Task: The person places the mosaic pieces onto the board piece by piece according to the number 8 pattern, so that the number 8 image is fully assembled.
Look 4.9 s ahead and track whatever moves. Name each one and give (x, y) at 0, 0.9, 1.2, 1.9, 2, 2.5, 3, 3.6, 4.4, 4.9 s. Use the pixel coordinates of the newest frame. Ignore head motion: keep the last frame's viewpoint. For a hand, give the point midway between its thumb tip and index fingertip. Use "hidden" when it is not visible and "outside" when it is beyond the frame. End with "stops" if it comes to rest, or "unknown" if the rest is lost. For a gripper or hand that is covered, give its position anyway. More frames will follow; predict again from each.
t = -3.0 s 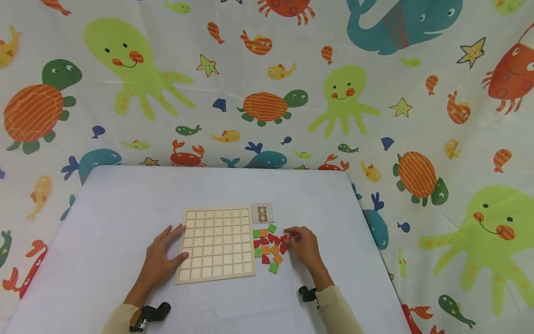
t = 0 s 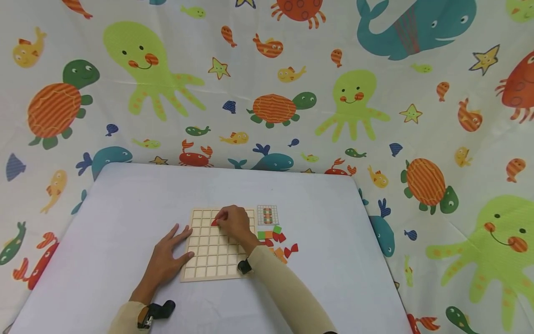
orange square tile: (269, 235) (269, 235) (269, 235) (270, 236) (270, 236) (266, 231) (249, 224) (231, 221) (223, 221) (222, 222)
right hand: (211, 221) (252, 222) (266, 225) (263, 237) (263, 236) (262, 230) (245, 222) (226, 219) (219, 220) (219, 221)

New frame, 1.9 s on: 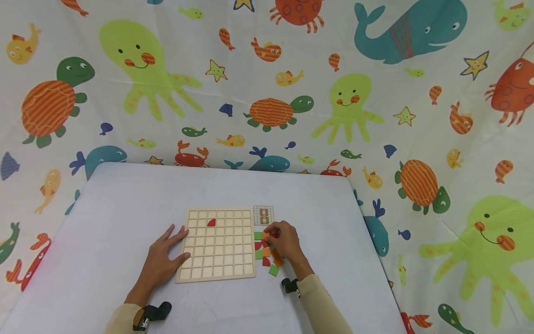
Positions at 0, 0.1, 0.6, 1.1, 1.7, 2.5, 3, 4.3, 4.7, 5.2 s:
orange square tile: (266, 237) (266, 237) (263, 231) (245, 224) (228, 221) (219, 221) stops
right hand: (259, 237) (260, 237) (258, 230) (242, 222) (223, 219) (215, 220) (215, 221) (256, 231) (258, 241) (260, 246)

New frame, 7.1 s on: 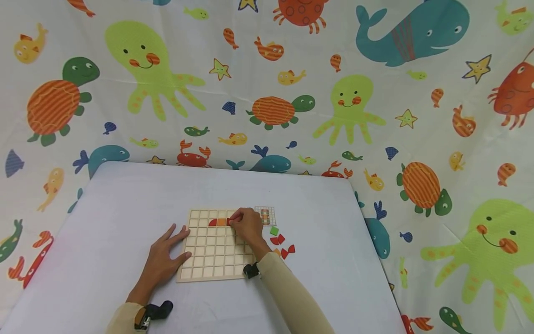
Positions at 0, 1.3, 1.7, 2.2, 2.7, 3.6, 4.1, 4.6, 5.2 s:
green square tile: (275, 231) (275, 231) (275, 231) (275, 230) (268, 228) (227, 226) (213, 230) stops
right hand: (225, 222) (259, 224) (271, 227) (271, 231) (265, 228) (224, 226) (210, 230) (209, 231) (238, 230)

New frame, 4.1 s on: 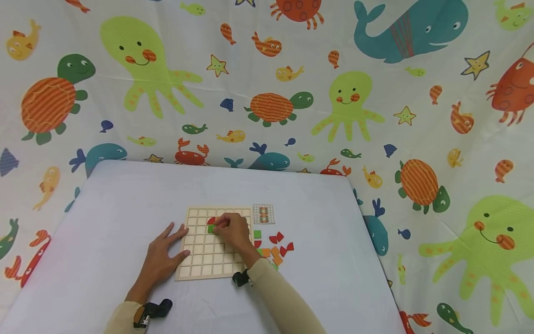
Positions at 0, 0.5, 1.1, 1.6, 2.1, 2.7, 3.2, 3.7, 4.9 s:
green square tile: (258, 234) (258, 234) (258, 234) (258, 234) (258, 234) (254, 229) (236, 226) (228, 227) (229, 228)
right hand: (208, 228) (207, 229) (236, 228) (253, 233) (253, 235) (251, 228) (233, 225) (225, 227) (243, 227)

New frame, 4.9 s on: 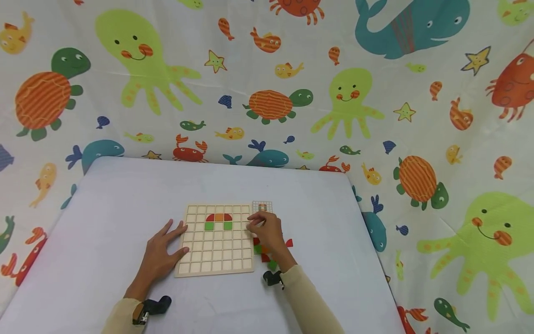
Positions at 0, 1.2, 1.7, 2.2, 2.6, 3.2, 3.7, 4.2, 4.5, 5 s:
red quarter-circle tile: (256, 241) (257, 239) (238, 231) (217, 231) (209, 234) stops
right hand: (242, 224) (251, 239) (234, 233) (213, 232) (204, 234) (204, 235) (216, 231) (250, 236) (259, 245) (258, 249)

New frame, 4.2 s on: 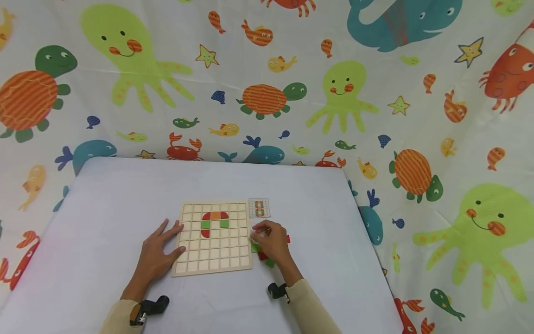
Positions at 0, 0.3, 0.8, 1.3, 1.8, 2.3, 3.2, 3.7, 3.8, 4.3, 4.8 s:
orange square tile: (263, 246) (263, 246) (263, 246) (262, 242) (249, 237) (228, 232) (214, 234) stops
right hand: (247, 233) (255, 242) (255, 246) (257, 241) (242, 236) (221, 231) (208, 232) (210, 232) (212, 231) (246, 226) (263, 231)

